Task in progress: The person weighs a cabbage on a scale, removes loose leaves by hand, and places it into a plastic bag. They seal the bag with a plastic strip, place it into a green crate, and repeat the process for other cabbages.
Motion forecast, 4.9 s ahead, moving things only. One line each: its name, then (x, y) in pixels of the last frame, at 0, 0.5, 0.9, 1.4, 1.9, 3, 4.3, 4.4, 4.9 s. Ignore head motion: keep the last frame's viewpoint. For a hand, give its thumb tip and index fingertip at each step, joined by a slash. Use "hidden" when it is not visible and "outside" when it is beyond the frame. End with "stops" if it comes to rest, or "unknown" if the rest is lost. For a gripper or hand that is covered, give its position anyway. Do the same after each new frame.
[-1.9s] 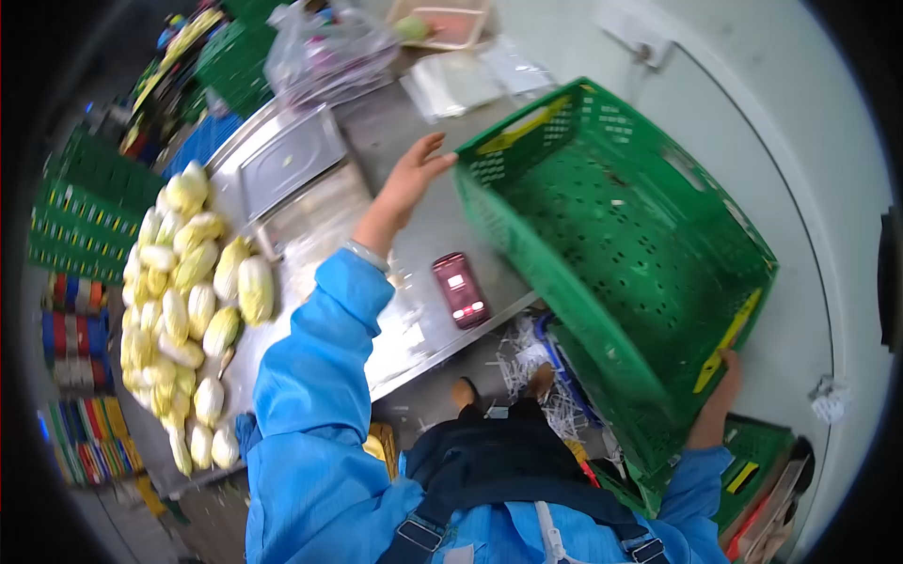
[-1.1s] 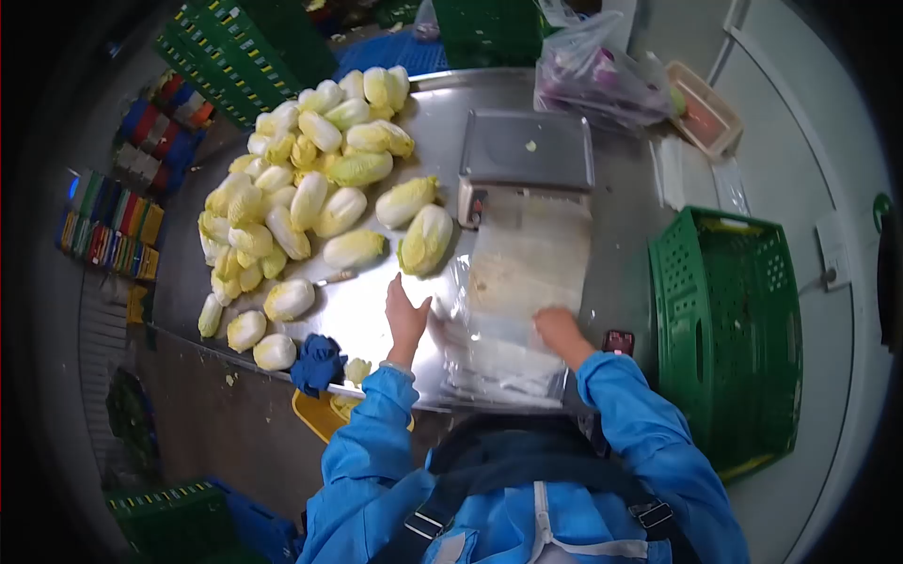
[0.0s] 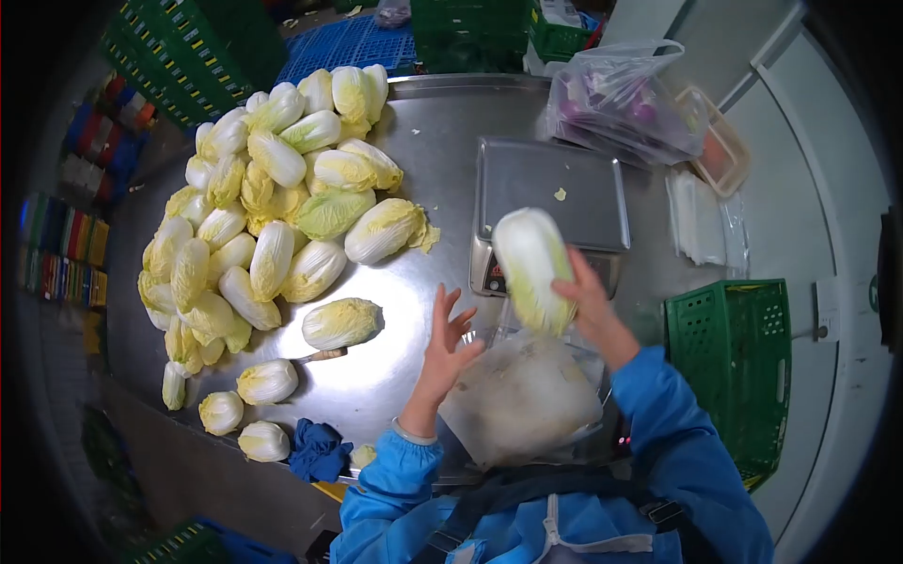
translucent plastic sheet: (522, 399) (520, 396) (510, 387) (518, 370) (518, 370) (518, 370) (518, 370) (518, 370) (507, 387)
pale napa cabbage: (533, 271) (572, 206) (566, 208) (466, 415) (439, 497) (402, 546) (477, 478) (510, 437) (530, 395)
left hand: (481, 340)/(442, 289) (438, 418)/(432, 426) (456, 411)/(440, 407) (482, 449)/(441, 383) (459, 521)/(416, 471) (420, 562)/(378, 530) (416, 479)/(406, 457) (456, 444)/(435, 427) (458, 416)/(463, 407)
right hand: (550, 284)/(550, 247) (624, 201)/(653, 179) (556, 203)/(577, 175) (493, 443)/(498, 377) (471, 499)/(447, 469) (421, 555)/(399, 527) (482, 501)/(480, 444) (507, 460)/(526, 405) (583, 365)/(589, 345)

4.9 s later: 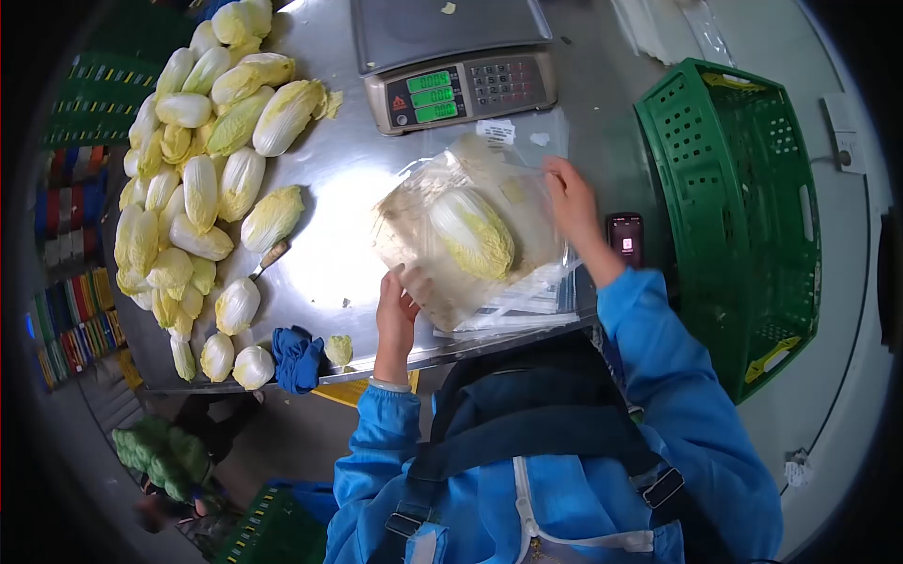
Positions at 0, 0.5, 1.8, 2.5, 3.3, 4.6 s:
translucent plastic sheet: (459, 233) (448, 223) (501, 264) (445, 340) (390, 152) (376, 179)
pale napa cabbage: (473, 233) (463, 219) (515, 268) (460, 362) (420, 327) (457, 348)
clear plastic bag: (515, 148) (515, 148) (501, 242) (450, 344) (425, 332) (476, 378)
white plastic strip: hidden hidden hidden (431, 433) (431, 397) (544, 415)
left hand: (391, 275)/(404, 264) (481, 280)/(444, 242) (552, 362)/(563, 352) (412, 382)/(433, 374) (378, 367)/(393, 380) (452, 441)/(463, 434)
right hand: (529, 183)/(534, 159) (463, 234)/(483, 211) (531, 282)/(536, 272) (446, 416)/(448, 355) (470, 309)/(443, 287) (474, 459)/(471, 454)

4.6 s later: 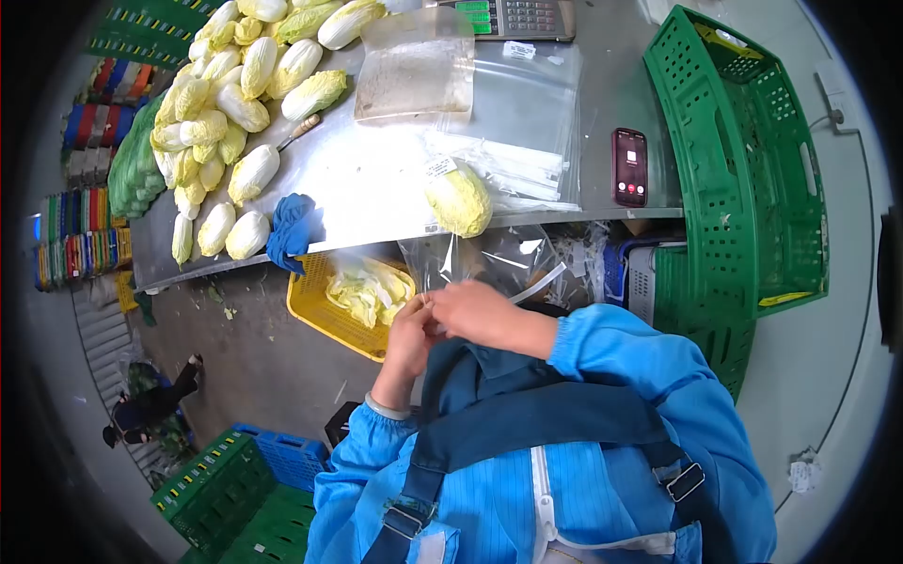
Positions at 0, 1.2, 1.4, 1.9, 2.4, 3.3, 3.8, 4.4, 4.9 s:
translucent plastic sheet: (415, 66) (415, 66) (415, 66) (415, 66) (415, 66) (415, 66) (415, 66) (416, 70) (441, 114)
pale napa cabbage: (457, 197) (457, 197) (457, 197) (454, 204) (460, 210) (588, 93) (770, 129) (734, 111) (734, 88)
clear plastic bag: (468, 233) (460, 242) (460, 236) (457, 215) (461, 214) (590, 90) (767, 126) (733, 109) (734, 88)
white plastic strip: (536, 285) (518, 297) hidden hidden hidden hidden hidden hidden hidden
left hand: (428, 302)/(442, 298) (421, 310)/(410, 287) (406, 302)/(402, 284) (397, 269)/(409, 269) (402, 233)/(413, 251) (556, 117)/(550, 87) (734, 124)/(760, 123) (447, 86)/(436, 90) (352, 125)/(333, 128)
right hand: (448, 323)/(445, 315) (528, 331)/(536, 320) (648, 343)/(637, 340) (521, 216)/(530, 224) (502, 193)/(515, 179) (598, 100)/(610, 85) (774, 116)/(778, 128) (747, 117)/(754, 122) (478, 68)/(472, 55)

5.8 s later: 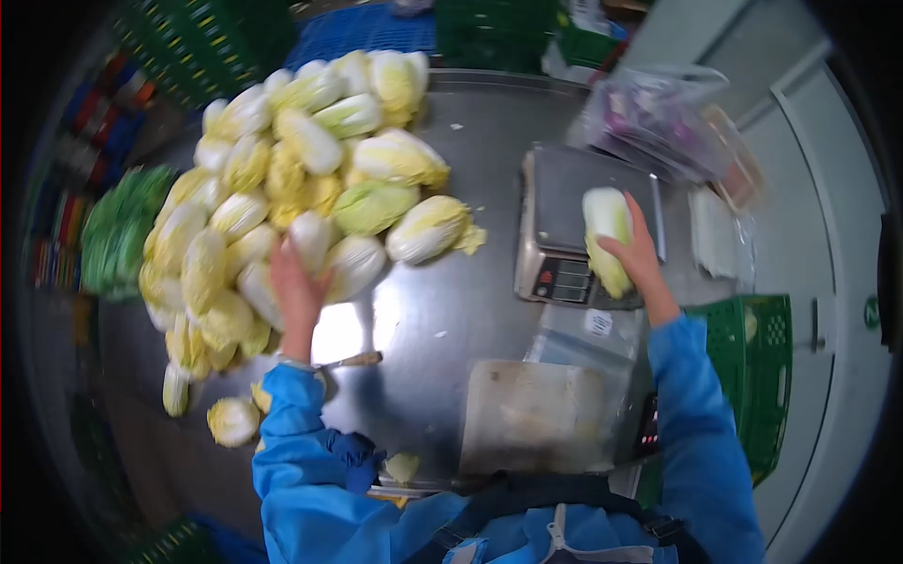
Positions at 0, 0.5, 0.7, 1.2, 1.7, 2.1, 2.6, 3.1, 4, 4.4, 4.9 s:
translucent plastic sheet: (536, 417) (536, 417) (536, 417) (536, 417) (536, 417) (544, 422) (601, 443) (621, 485) (583, 449) (541, 482) (568, 469)
greenish napa cabbage: (610, 240) (617, 219) (617, 219) (650, 262) (560, 406) (556, 415) (613, 445) (631, 487) (601, 460) (555, 492) (521, 464)
yellow-white napa cabbage: (309, 243) (287, 274) (403, 244) (570, 203) stops
clear plastic bag: (586, 345) (586, 345) (586, 345) (586, 345) (586, 345) (586, 345) (586, 345) (580, 386) (606, 412) (551, 487) (516, 470)
left hand: (329, 270)/(287, 232) (284, 265)/(292, 258) (405, 238)/(402, 231) (591, 201)/(555, 172) (488, 429)/(484, 416) (500, 428)/(502, 416) (594, 454)/(593, 430) (594, 403)/(593, 401) (616, 451)/(605, 420) (538, 503)/(545, 503) (488, 494)/(505, 501)
right hand: (601, 241)/(625, 193) (677, 249)/(701, 231) (640, 246)/(669, 213) (674, 275)/(655, 250) (554, 442)/(586, 398) (600, 395)/(608, 382) (630, 432)/(624, 415) (651, 479)/(636, 456) (633, 444)/(617, 432) (574, 494)/(572, 466) (595, 557)/(595, 551)

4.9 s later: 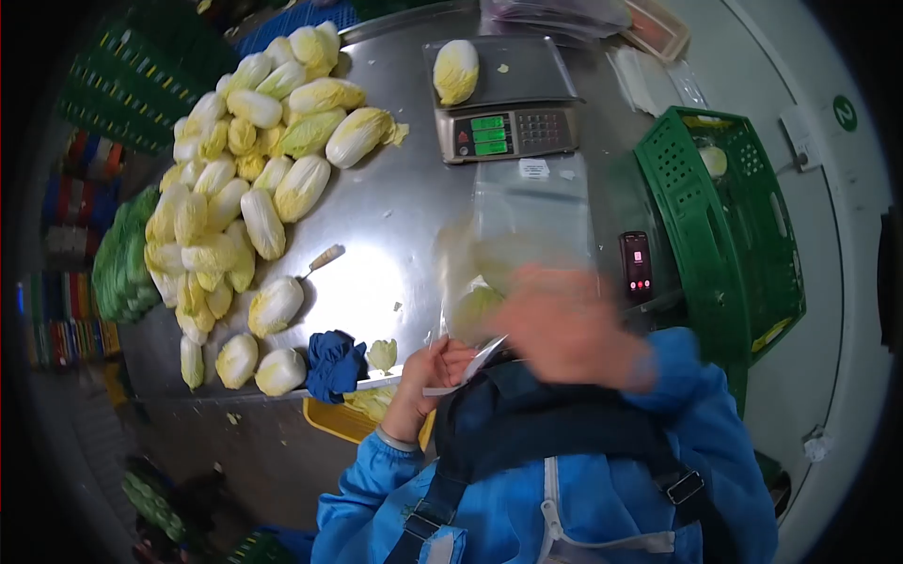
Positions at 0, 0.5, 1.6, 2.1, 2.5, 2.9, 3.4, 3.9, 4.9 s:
translucent plastic sheet: (501, 275) (453, 196) (453, 196) (453, 196) (453, 196) (453, 196) (453, 196) (453, 196) (449, 215)
greenish napa cabbage: (478, 309) (467, 307) (500, 331) (500, 331) (508, 343) (501, 342) (508, 320) (699, 220) (726, 193)
clear plastic bag: (476, 317) (470, 315) (519, 372) (523, 365) (508, 354) (498, 349) (512, 321) (693, 212) (726, 194)
white plastic strip: (477, 361) (481, 321) (566, 407) hidden hidden hidden hidden hidden hidden
left hand: (443, 338)/(464, 347) (433, 332)/(457, 338) (491, 424)/(499, 415) (494, 425)/(502, 412) (449, 379)/(462, 395) (457, 375)/(469, 389) (449, 309)/(467, 302) (614, 236)/(596, 207) (441, 273)/(442, 271)
right hand: (523, 337)/(517, 325) (507, 293)/(498, 280) (571, 438)/(573, 430) (576, 367)/(565, 360) (546, 330)/(552, 339) (530, 373)/(517, 350) (519, 308)/(510, 286) (691, 247)/(701, 221) (732, 154)/(743, 145)

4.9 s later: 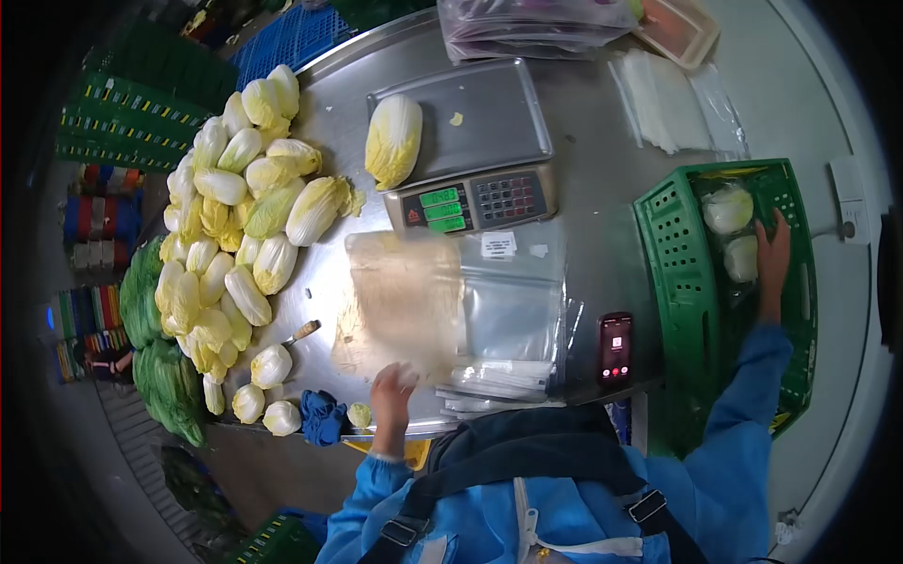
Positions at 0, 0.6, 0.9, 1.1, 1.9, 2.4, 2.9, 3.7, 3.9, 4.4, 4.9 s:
translucent plastic sheet: (402, 307) (401, 340) (385, 359) (396, 360) (405, 367) (553, 461) (545, 441) (466, 416) (448, 442) (368, 451) (314, 332)
yellow-white napa cabbage: (394, 140) (390, 139) (386, 330) (396, 354) (407, 366) (557, 454) (542, 433) (464, 411) (442, 433) (390, 411) (381, 423)
clear plastic bag: (508, 307) (508, 307) (508, 307) (508, 307) (508, 307) (497, 319) (503, 331) (478, 381) (448, 416) (412, 394) (406, 397)
left hand: (391, 372)/(396, 364) (367, 379)/(365, 365) (365, 392)/(358, 368) (367, 398)/(359, 373) (412, 394)/(388, 371) (494, 340)/(492, 337) (511, 381)/(512, 377) (455, 442)/(474, 432) (421, 463)/(447, 456) (371, 436)/(389, 442) (362, 437)/(379, 443)
right hand: (759, 222)/(776, 208) (369, 141)/(415, 103) (377, 341)/(389, 280) (390, 374)/(393, 320) (407, 379)/(420, 342) (573, 457)/(567, 420) (544, 417)/(537, 405) (461, 400)/(475, 376) (431, 432)/(442, 394) (386, 486)/(379, 476) (391, 417)/(374, 405)

